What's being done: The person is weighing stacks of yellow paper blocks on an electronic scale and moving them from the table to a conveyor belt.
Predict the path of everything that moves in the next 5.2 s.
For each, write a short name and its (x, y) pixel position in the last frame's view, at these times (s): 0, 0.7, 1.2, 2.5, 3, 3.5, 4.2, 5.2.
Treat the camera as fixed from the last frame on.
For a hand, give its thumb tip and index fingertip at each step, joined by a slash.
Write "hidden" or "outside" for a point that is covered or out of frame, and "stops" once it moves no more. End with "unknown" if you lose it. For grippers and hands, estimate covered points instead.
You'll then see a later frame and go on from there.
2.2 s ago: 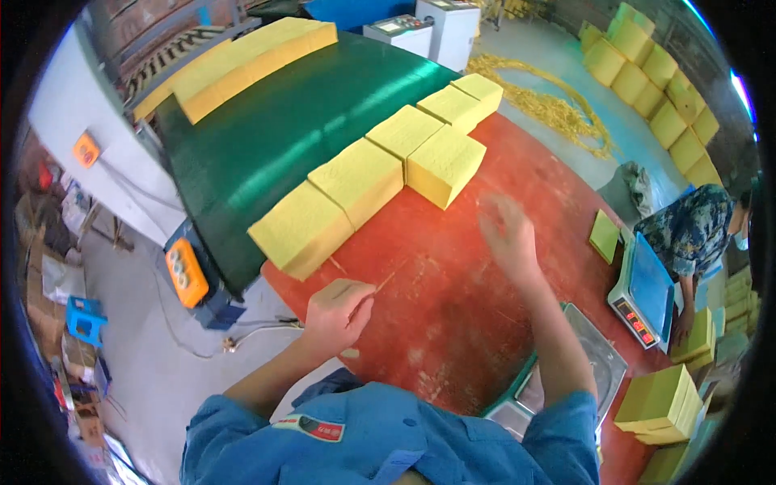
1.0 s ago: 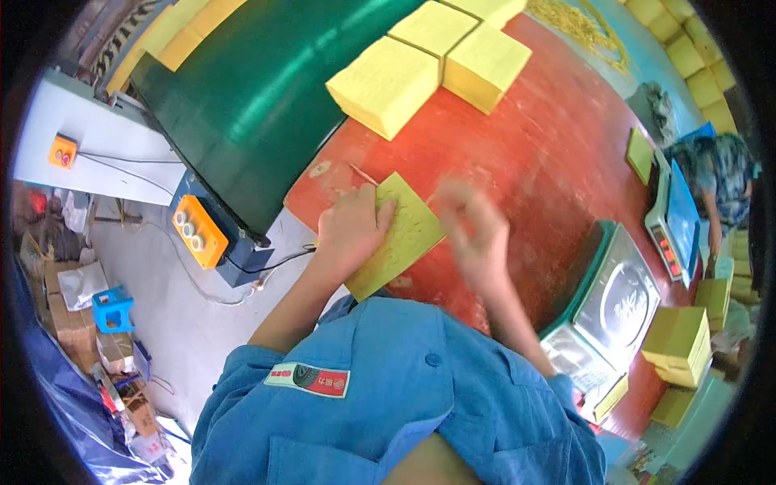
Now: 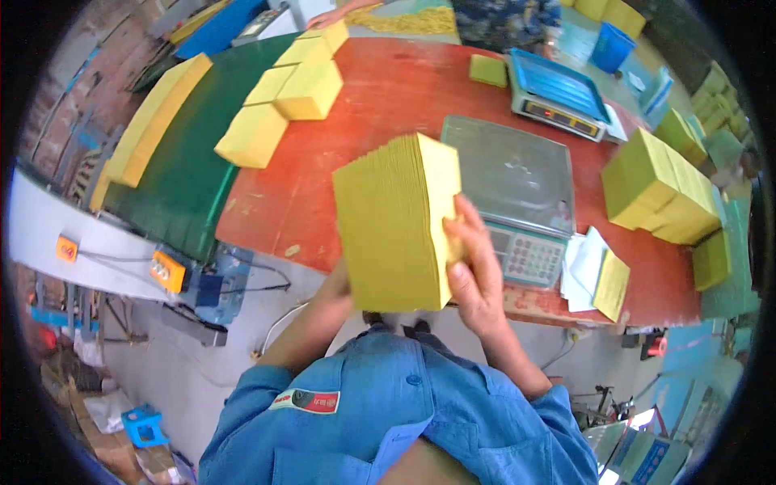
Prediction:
yellow paper stack: (398, 224) (523, 150) (513, 174) (513, 174) (513, 174) (513, 174) (509, 196) (530, 172)
yellow paper stack: (251, 136) (251, 136) (251, 136) (296, 246) (334, 274) (545, 116) (546, 130) (548, 128)
left hand: (398, 225)/(417, 208) (489, 193)/(489, 154) (302, 211)/(292, 192) (284, 269)/(298, 263) (291, 288)/(314, 271) (516, 83)/(519, 102) (524, 98)/(518, 119) (442, 168)/(455, 157)
right hand: (450, 266)/(445, 226) (517, 178)/(521, 159) (289, 169)/(277, 151) (314, 239)/(334, 238) (384, 285)/(379, 275) (583, 139)/(566, 133) (575, 156)/(564, 147) (587, 201)/(564, 182)

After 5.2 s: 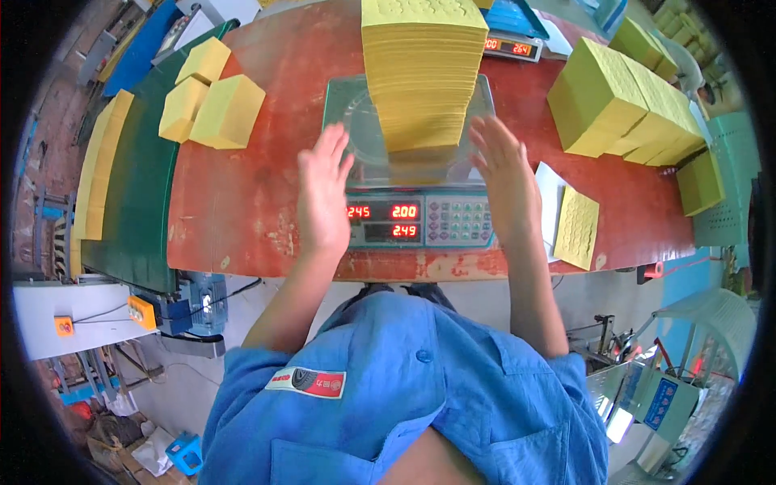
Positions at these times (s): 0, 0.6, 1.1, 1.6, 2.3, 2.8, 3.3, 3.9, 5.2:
yellow paper stack: (422, 119) (422, 119) (422, 119) (425, 122) (410, 175) (473, 209) (636, 234) (682, 232) (686, 195)
yellow paper stack: (423, 42) (423, 42) (423, 42) (426, 33) (433, 89) (509, 140) (662, 207) (711, 208) (706, 184)
left hand: (301, 151)/(335, 125) (284, 243)/(313, 221) (287, 197)/(316, 182) (374, 70)/(399, 71) (369, 40)/(402, 56) (442, 113)/(475, 124) (658, 202)/(652, 203) (685, 222)/(703, 206) (683, 242)/(704, 229)
right hand: (518, 140)/(487, 119) (518, 239)/(496, 215) (514, 224)/(496, 203) (482, 95)/(470, 80) (459, 211)/(450, 197) (513, 229)/(501, 207) (648, 257)/(642, 242) (639, 257)/(649, 248) (658, 210)/(663, 201)

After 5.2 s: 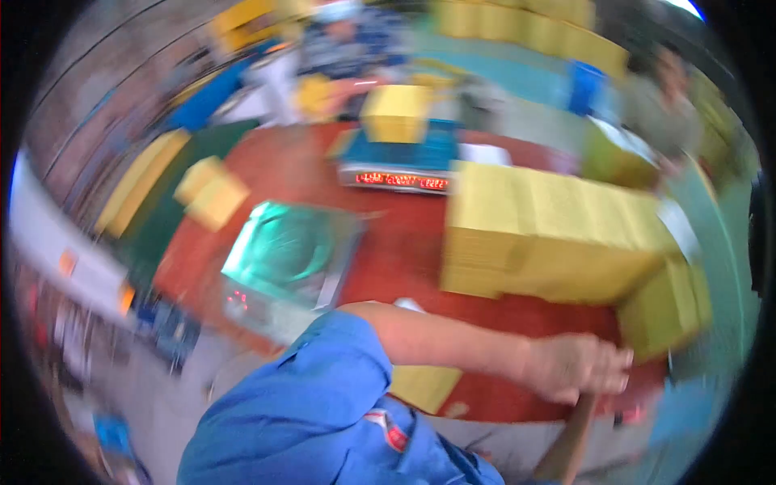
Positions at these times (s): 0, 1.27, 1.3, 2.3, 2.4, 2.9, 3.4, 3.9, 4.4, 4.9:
yellow paper stack: (198, 179) (198, 179) (198, 179) (196, 220) (191, 234) (166, 301) (178, 273) (262, 238) (260, 238) (269, 239)
left hand: (577, 395)/(619, 375) (173, 222)/(177, 221) (175, 217)/(178, 216) (195, 200)/(198, 192) (190, 216)/(193, 206) (172, 299)/(174, 277) (183, 281)/(193, 272) (246, 226)/(265, 228) (254, 215)/(264, 195) (221, 193)/(213, 185)
right hand: (597, 345)/(609, 333) (192, 305)/(191, 301) (193, 303)/(192, 299) (194, 291)/(194, 286) (193, 292)/(194, 287) (190, 326)/(192, 318) (165, 303)/(173, 288) (246, 259)/(249, 234) (256, 258)/(252, 233) (206, 274)/(203, 250)

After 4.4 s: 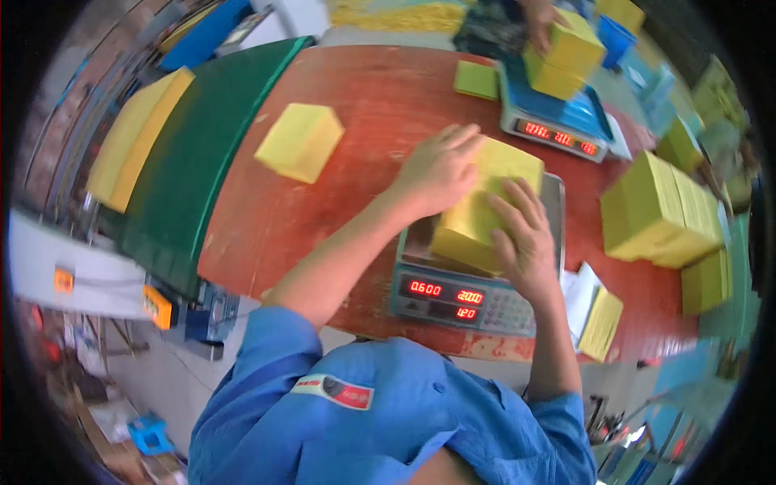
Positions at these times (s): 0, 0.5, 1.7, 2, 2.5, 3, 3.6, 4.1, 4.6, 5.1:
yellow paper stack: (487, 204) (492, 204) (492, 204) (492, 204) (492, 204) (492, 204) (476, 231) (493, 234) (493, 245) (493, 245)
yellow paper stack: (299, 142) (309, 144) (303, 316) (344, 306) (520, 164) (512, 160) (515, 153) (526, 152) (507, 158) (507, 158)
left hand: (474, 170)/(480, 142) (318, 123)/(295, 113) (286, 334)/(294, 312) (305, 345)/(312, 311) (505, 122)/(504, 131) (498, 122)/(495, 128) (447, 119)/(471, 131) (461, 139)/(491, 146) (374, 324)/(394, 314) (372, 321)/(389, 313)
right hand: (500, 236)/(496, 201) (478, 280)/(476, 242) (322, 329)/(343, 300) (427, 342)/(422, 303) (569, 176)/(547, 172) (560, 179)/(540, 172) (549, 182)/(537, 168) (557, 184)/(528, 175) (510, 373)/(491, 359) (507, 368)/(490, 360)

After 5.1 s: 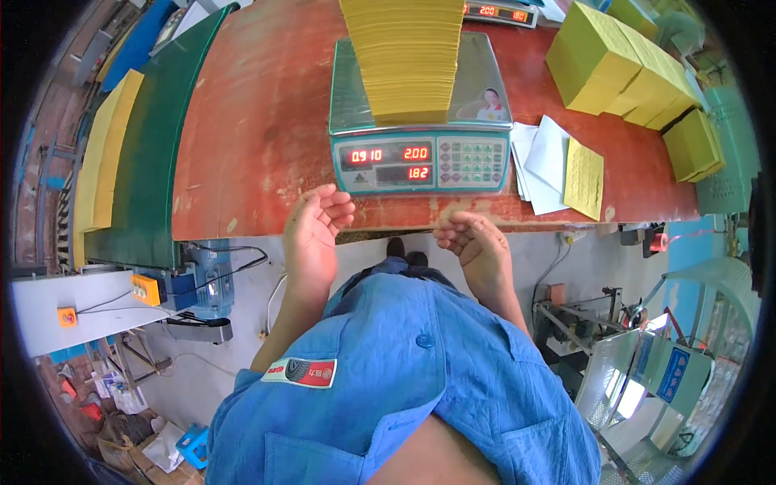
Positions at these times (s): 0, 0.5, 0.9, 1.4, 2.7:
yellow paper stack: (410, 87) (410, 87) (391, 80) (393, 103) (640, 174)
yellow paper stack: (404, 27) (404, 27) (362, 20) (353, 35) (656, 140)
left hand: (311, 198)/(330, 188) (283, 28)/(307, 28) outside/(346, 5) (320, 6)/(341, 22) (682, 146)/(679, 111)
right hand: (478, 222)/(456, 217) (496, 116)/(475, 105) (410, 107)/(426, 83) (400, 157)/(387, 146) (667, 189)/(664, 183)

